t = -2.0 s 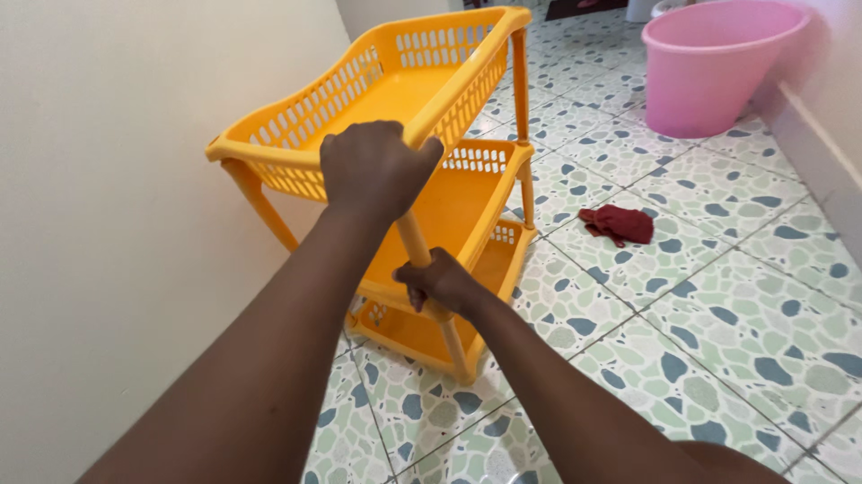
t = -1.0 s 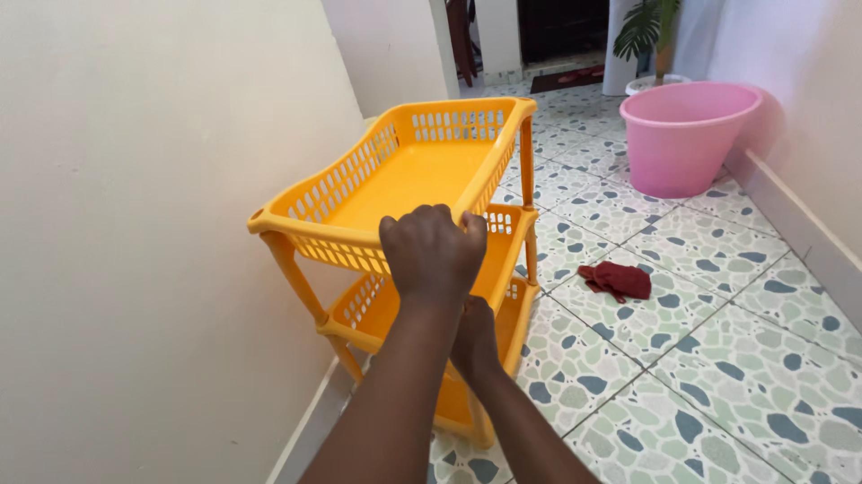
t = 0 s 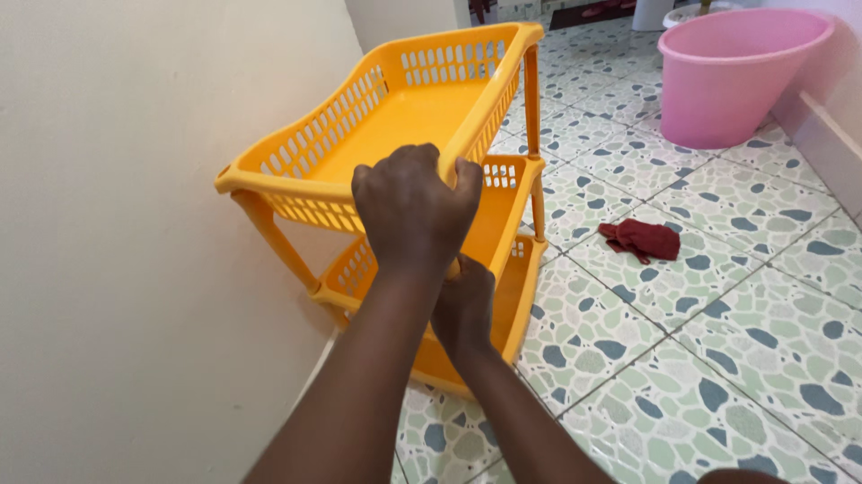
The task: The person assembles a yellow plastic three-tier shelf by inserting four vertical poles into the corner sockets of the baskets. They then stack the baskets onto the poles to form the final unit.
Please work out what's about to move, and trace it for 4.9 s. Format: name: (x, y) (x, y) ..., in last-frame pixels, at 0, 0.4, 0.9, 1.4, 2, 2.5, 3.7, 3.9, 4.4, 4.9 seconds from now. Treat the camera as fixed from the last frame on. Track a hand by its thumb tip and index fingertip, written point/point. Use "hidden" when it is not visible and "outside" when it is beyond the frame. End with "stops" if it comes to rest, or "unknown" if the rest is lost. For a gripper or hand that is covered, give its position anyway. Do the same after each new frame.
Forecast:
yellow plastic three-tier shelf: (418, 208) (425, 234) (427, 213) (414, 228) (411, 214) (401, 216) (437, 239) (453, 240) (462, 231) (456, 236)
left hand: (459, 162)/(433, 180) (454, 168)/(425, 173) (457, 181)/(433, 172) (459, 145)/(424, 161) (452, 142)/(427, 179) (450, 137)/(427, 166) (329, 235)/(317, 152) (327, 247)/(356, 168) (367, 211)/(372, 159) (427, 219)/(359, 207)
right hand: (414, 264)/(432, 277) (413, 272)/(422, 274) (414, 267)/(430, 273) (419, 281)/(441, 288) (429, 247)/(441, 273) (433, 265)/(459, 253) (549, 212)/(561, 199) (570, 205)/(582, 189) (542, 227)/(605, 174) (391, 330)/(411, 292)

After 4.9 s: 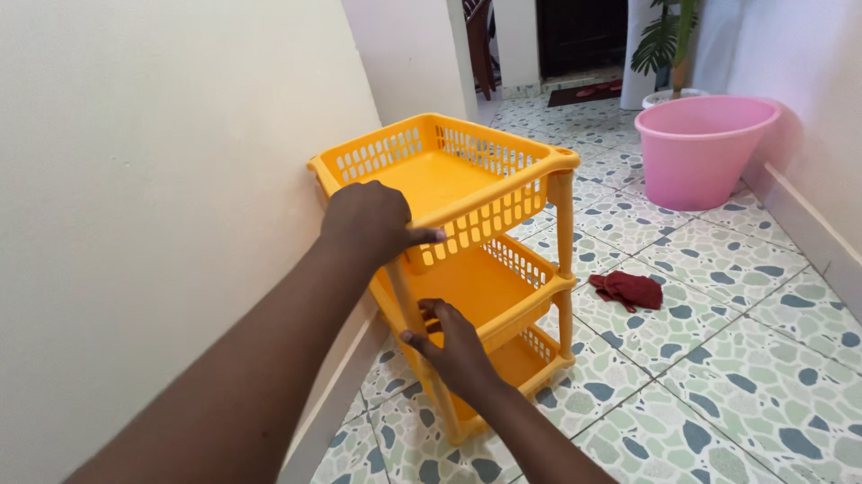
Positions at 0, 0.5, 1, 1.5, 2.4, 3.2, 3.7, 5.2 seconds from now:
yellow plastic three-tier shelf: (458, 262) (458, 257) (453, 257) (457, 249) (452, 253) (443, 252) (445, 259) (454, 248)
left hand: (437, 248)/(388, 237) (499, 205)/(448, 206) (488, 195)/(453, 225) (479, 190)/(464, 216) (495, 208)/(471, 214) (485, 201)/(466, 205) (489, 194)/(474, 228) (499, 187)/(474, 212)
right hand: (404, 333)/(422, 307) (454, 309)/(463, 301) (436, 299)/(449, 312) (445, 275)/(452, 294) (434, 297)/(462, 304) (434, 275)/(443, 293) (424, 305)/(447, 312) (444, 269)/(448, 294)

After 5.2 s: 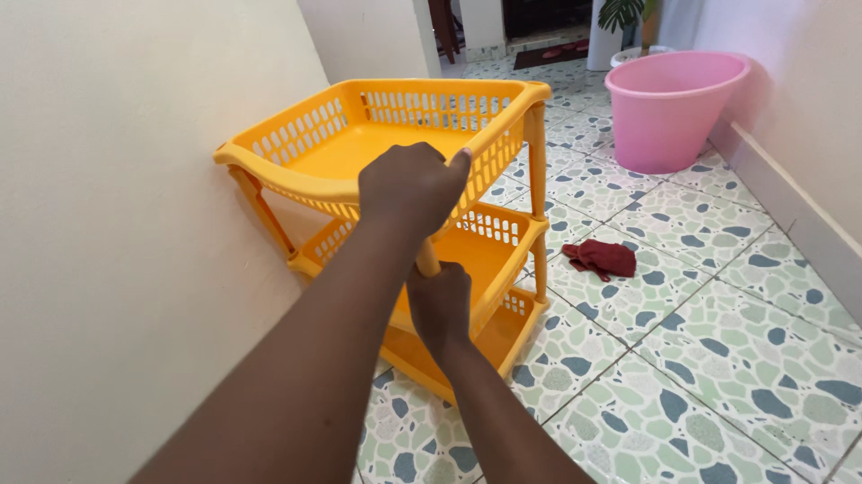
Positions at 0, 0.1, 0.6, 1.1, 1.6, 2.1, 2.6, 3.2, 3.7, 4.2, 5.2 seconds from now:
left hand: (463, 154)/(435, 187) (465, 153)/(435, 187) (469, 146)/(437, 182) (462, 156)/(435, 188) (458, 154)/(429, 193) (460, 160)/(431, 191) (462, 156)/(432, 191) (462, 152)/(428, 182) (454, 199)/(425, 175) (446, 173)/(436, 159) (438, 209)/(414, 138)
right hand: (405, 257)/(413, 285) (404, 255)/(412, 282) (403, 257)/(414, 286) (403, 306)/(415, 322) (412, 289)/(421, 314) (414, 279)/(408, 280) (400, 252)/(410, 280) (395, 249)/(410, 264) (394, 275)/(415, 306) (408, 255)/(419, 278) (504, 235)/(515, 246)

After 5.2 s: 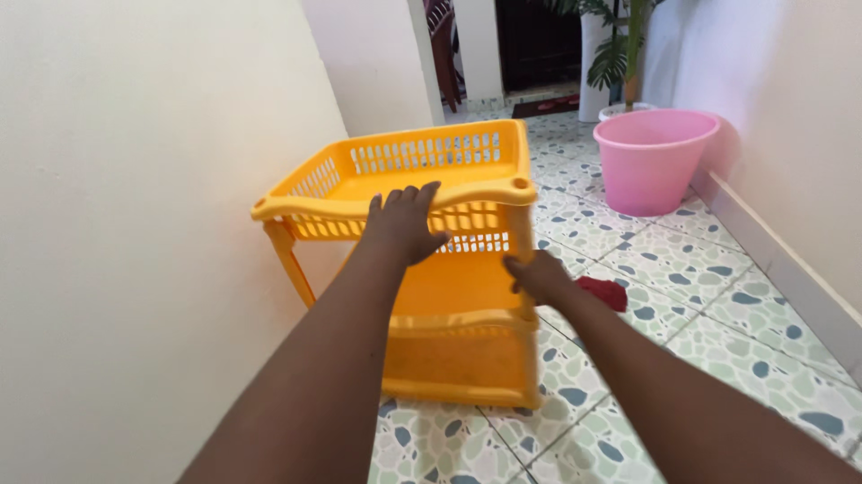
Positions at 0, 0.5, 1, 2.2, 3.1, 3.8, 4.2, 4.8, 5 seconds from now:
yellow plastic three-tier shelf: (424, 266) (445, 262) (445, 267) (426, 268) stops
left hand: (451, 234)/(433, 181) (314, 247)/(317, 182) (313, 213)/(319, 209) (425, 217)/(410, 212) (436, 224)/(423, 193) (446, 218)/(408, 226) (436, 214)/(414, 217) (443, 206)/(417, 209) (446, 207)/(417, 214)
right hand: (503, 259)/(512, 270) (542, 226)/(556, 243) (539, 227)/(585, 179) (431, 213)/(430, 179) (421, 308)/(434, 256) (417, 306)/(417, 311) (414, 288)/(421, 307) (407, 291)/(416, 307) (403, 288)/(412, 292)

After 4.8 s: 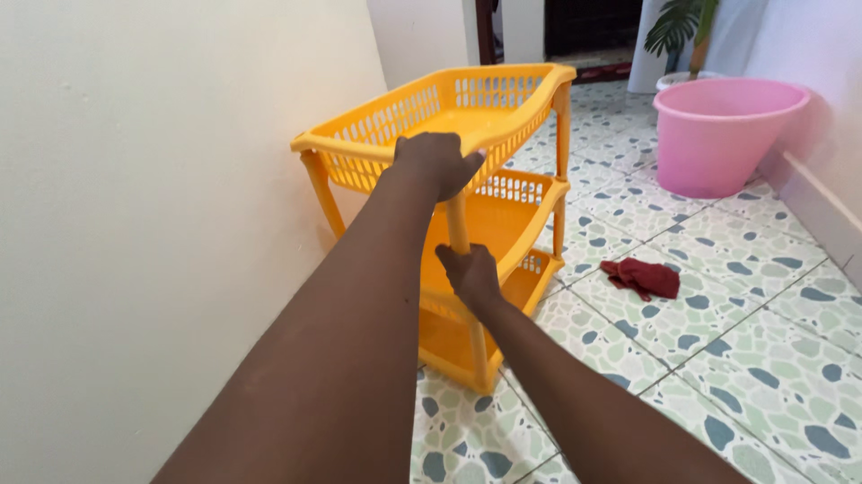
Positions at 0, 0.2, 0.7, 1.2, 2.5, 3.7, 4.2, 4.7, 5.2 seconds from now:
left hand: (483, 155)/(453, 159) (487, 155)/(453, 164) (477, 161)/(445, 172) (475, 138)/(443, 174) (483, 158)/(443, 175) (485, 163)/(444, 163) (474, 143)/(443, 170) (482, 149)/(459, 157) (486, 151)/(457, 162)
right hand: (437, 246)/(444, 263) (435, 240)/(443, 247) (430, 224)/(438, 250) (425, 248)/(438, 268) (424, 254)/(439, 269) (433, 258)/(446, 273) (430, 254)/(442, 271) (452, 250)/(449, 244) (434, 230)/(443, 253)

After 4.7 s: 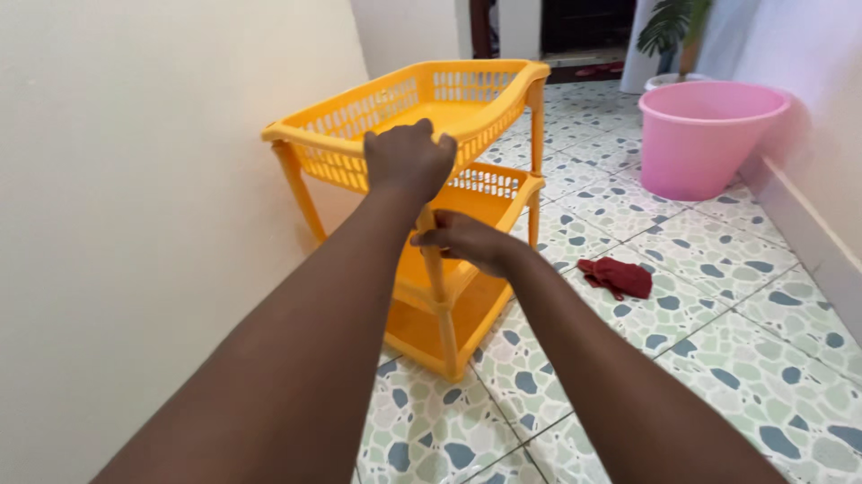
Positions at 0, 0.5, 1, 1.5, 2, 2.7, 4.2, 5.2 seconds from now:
yellow plastic three-tier shelf: (424, 212) (422, 203) (422, 209) (426, 204) (431, 206) (417, 202) (411, 209) (454, 199)
left hand: (443, 134)/(422, 143) (446, 137)/(420, 148) (434, 139)/(413, 159) (434, 161)/(410, 157) (438, 154)/(414, 152) (446, 155)/(421, 167) (398, 165)/(409, 110) (446, 140)/(419, 136)
right hand: (413, 237)/(412, 231) (398, 216)/(407, 241) (393, 240)/(400, 254) (393, 235)/(402, 249) (393, 243)/(405, 259) (400, 241)/(410, 260) (493, 232)/(494, 217) (428, 247)/(422, 224)

